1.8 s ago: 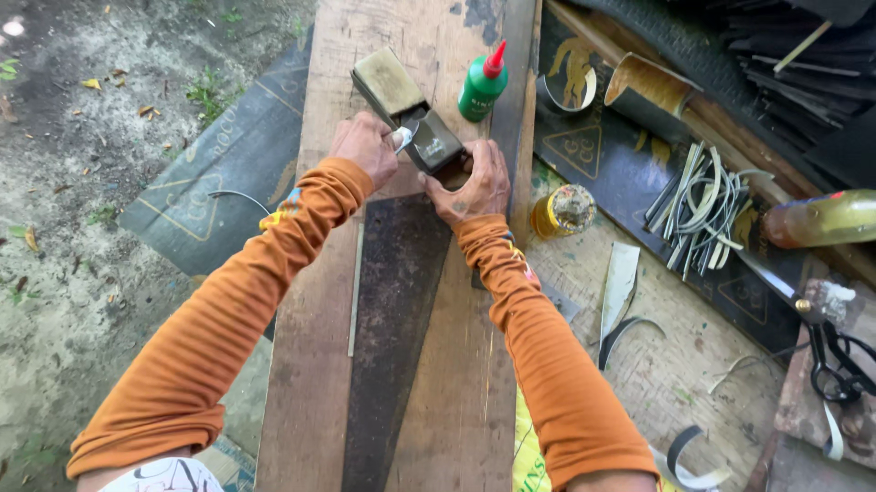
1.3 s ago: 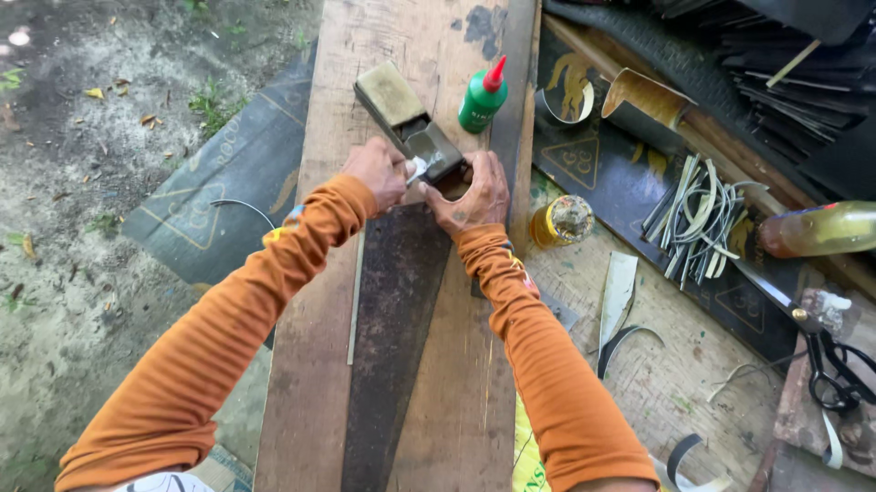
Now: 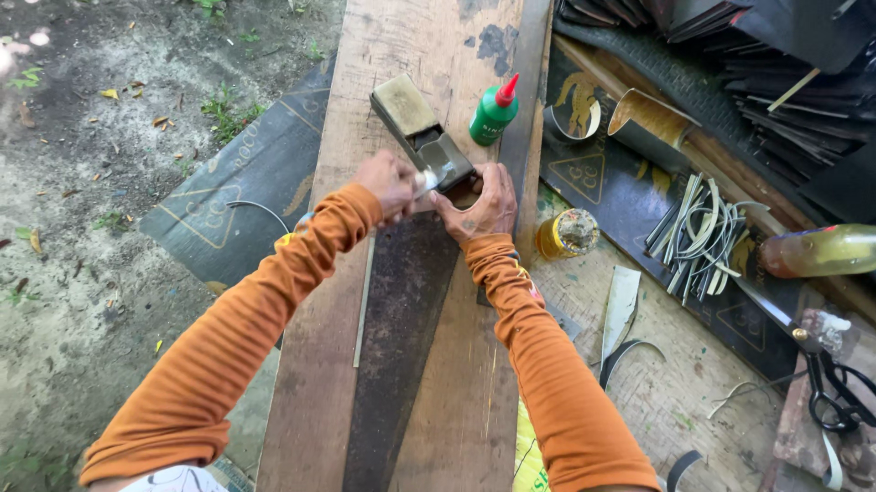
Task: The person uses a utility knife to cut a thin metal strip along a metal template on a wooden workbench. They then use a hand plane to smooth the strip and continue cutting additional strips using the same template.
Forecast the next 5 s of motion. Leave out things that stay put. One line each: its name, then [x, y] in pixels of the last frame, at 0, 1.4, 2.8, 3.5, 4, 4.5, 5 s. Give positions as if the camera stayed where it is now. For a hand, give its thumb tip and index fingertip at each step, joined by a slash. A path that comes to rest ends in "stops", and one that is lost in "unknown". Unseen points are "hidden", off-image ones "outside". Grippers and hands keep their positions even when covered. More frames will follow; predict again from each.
silver utility knife: [422, 182] [425, 176] [421, 165] [432, 180] [428, 160] [430, 176] [423, 167]
left hand: [411, 199]/[406, 186] [430, 175]/[416, 182] [429, 192]/[411, 184] [429, 174]/[421, 169] [426, 177]/[421, 173] [427, 164]/[421, 177] [424, 167]/[415, 177]

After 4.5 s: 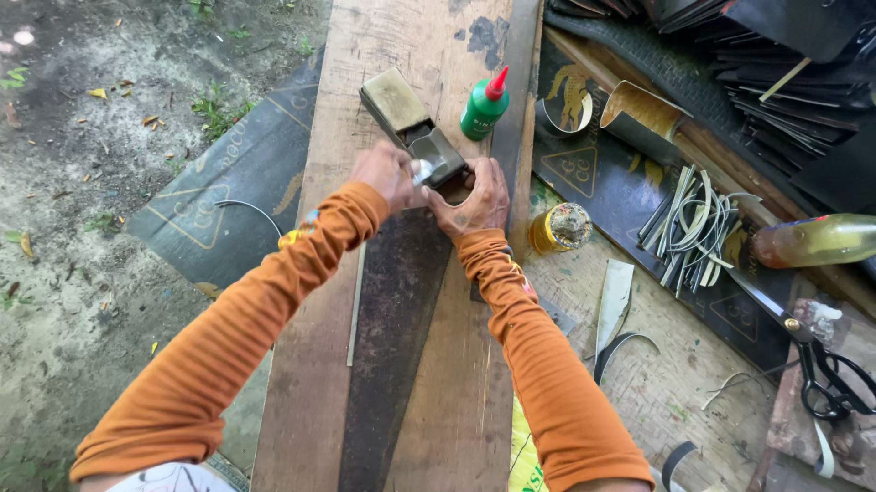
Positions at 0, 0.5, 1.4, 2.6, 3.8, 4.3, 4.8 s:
silver utility knife: [418, 172] [409, 164] [418, 170] [413, 197] [474, 330] [472, 335] [460, 325]
small gray sandpaper square: [563, 320] [563, 320] [563, 320] [563, 320] [498, 326] [494, 323] [502, 322]
left hand: [413, 161]/[408, 174] [411, 163]/[402, 174] [418, 178]/[410, 170] [416, 200]/[421, 211] [445, 346]/[458, 328] [458, 346]/[448, 344] [447, 333]/[446, 330]
right hand: [425, 188]/[466, 167] [428, 190]/[466, 172] [428, 187]/[465, 167] [618, 320]/[624, 312] [511, 322]/[536, 309] [511, 323]/[535, 314] [516, 324]/[542, 316]

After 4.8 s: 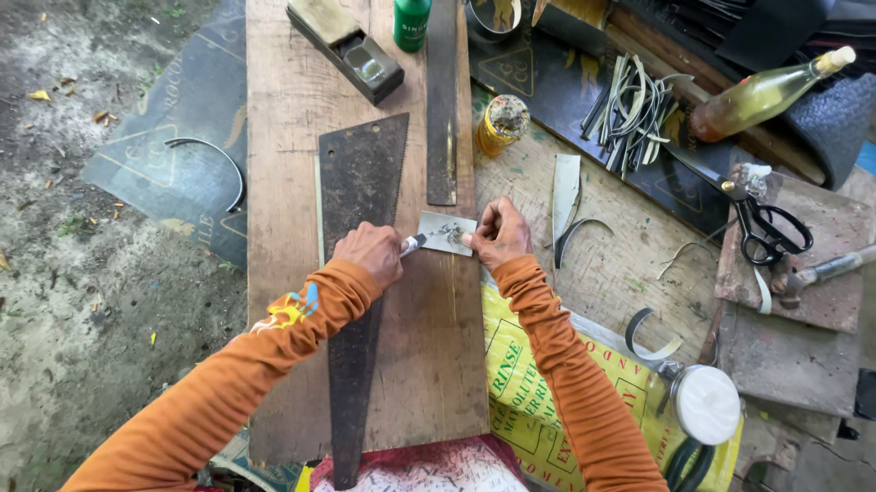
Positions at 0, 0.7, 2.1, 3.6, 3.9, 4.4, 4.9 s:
silver utility knife: [408, 246] [347, 265] [282, 172] [293, 223] [294, 225] [298, 296] [272, 206]
small gray sandpaper square: [446, 234] [463, 233] stops
left hand: [397, 254]/[396, 254] [338, 271]/[341, 266] [279, 172]/[289, 183] [295, 230]/[298, 234] [297, 237]/[298, 241] [299, 307]/[300, 309] [271, 209]/[280, 204]
right hand: [465, 238]/[487, 226] [486, 239]/[498, 220] [318, 263]/[295, 156] [331, 260]/[301, 163] [333, 263]/[301, 162] [323, 267]/[300, 160] [326, 267]/[297, 161]

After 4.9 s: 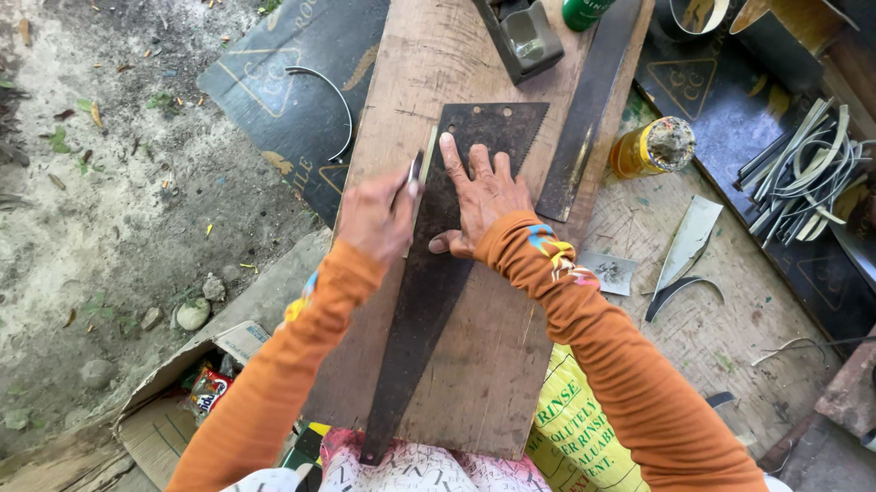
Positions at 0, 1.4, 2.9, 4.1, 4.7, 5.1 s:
silver utility knife: [412, 178] [432, 149] [430, 139] [437, 137] [360, 208] [397, 165]
left hand: [410, 181]/[419, 176] [426, 174]/[426, 175] [423, 142]/[431, 156] [435, 164]/[432, 159] [386, 208]/[380, 220] [433, 174]/[417, 153]

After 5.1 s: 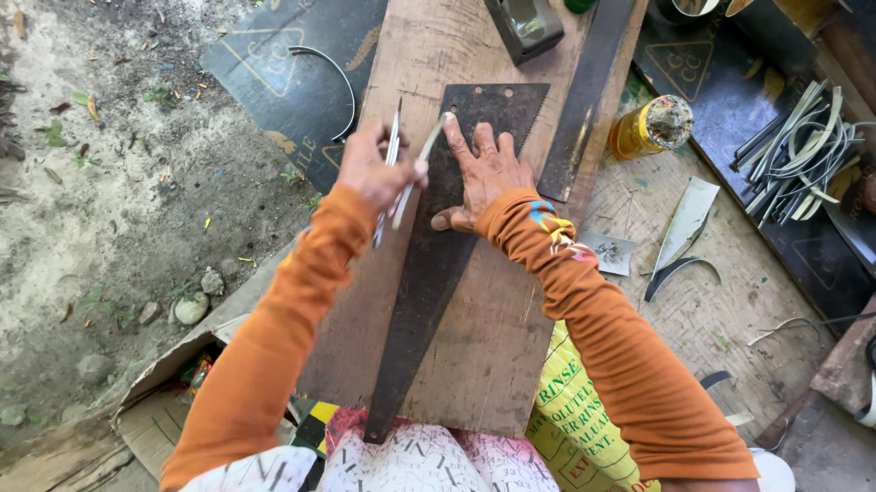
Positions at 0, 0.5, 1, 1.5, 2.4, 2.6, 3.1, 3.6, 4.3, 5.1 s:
silver utility knife: [391, 153] [332, 48] [293, 102] [389, 341] [352, 379] [350, 377] [343, 370] [356, 358] [378, 358] [381, 372]
dark tapered saw blade template: [442, 239] [442, 239] [442, 239] [446, 247] [429, 238] [430, 229] [450, 216] [449, 236] [442, 265] [443, 273]
long thin pale strip: [419, 167] [349, 64] [343, 72] stops
short pale sheet piece: hidden hidden hidden hidden [442, 244] [447, 226] hidden hidden [422, 173] [422, 173]
left hand: [427, 162]/[411, 142] [352, 58]/[345, 56] [322, 102]/[312, 112] [417, 370]/[380, 340] [364, 368]/[386, 364] [362, 367]/[385, 361] [367, 377]/[378, 359] [380, 363]/[390, 349] [400, 357]/[392, 358] [398, 369]/[395, 363]
right hand: [442, 231]/[449, 115] [442, 225]/[452, 108] [443, 227]/[455, 116] [466, 279]/[511, 233] [446, 236]/[447, 219] [464, 238]/[463, 228] [483, 195]/[485, 167] [489, 176]/[482, 154] [453, 237]/[438, 219] [456, 222]/[430, 211]

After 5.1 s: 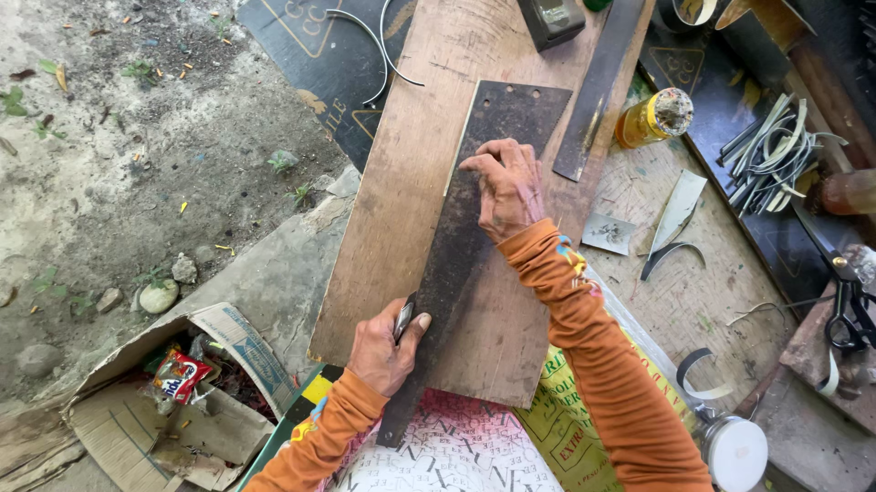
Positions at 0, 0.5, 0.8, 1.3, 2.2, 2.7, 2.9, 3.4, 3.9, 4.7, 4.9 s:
silver utility knife: [404, 320] [407, 316] [407, 308] [411, 298] [411, 295] [411, 296] [409, 297] [407, 296] [410, 296] [401, 298] [357, 282]
dark tapered saw blade template: [463, 232] [459, 234] [460, 227] [465, 219] [465, 215] [465, 219] [464, 217] [464, 214] [466, 215] [463, 213] [467, 206]
left hand: [422, 316]/[416, 314] [425, 308]/[420, 303] [427, 304]/[418, 308] [431, 295]/[413, 305] [432, 295]/[413, 306] [432, 293]/[414, 304] [431, 295]/[414, 305] [430, 293]/[414, 301] [431, 293]/[412, 302] [422, 302]/[399, 321] [380, 285]/[370, 296]
right hand: [480, 182]/[460, 169] [457, 206]/[447, 195] [460, 219]/[449, 199] [455, 214]/[450, 192] [486, 207]/[450, 190] [481, 229]/[445, 198] [499, 209]/[448, 188] [485, 189]/[476, 144] [457, 178]/[473, 132] [449, 181]/[470, 138] [456, 173]/[474, 130]

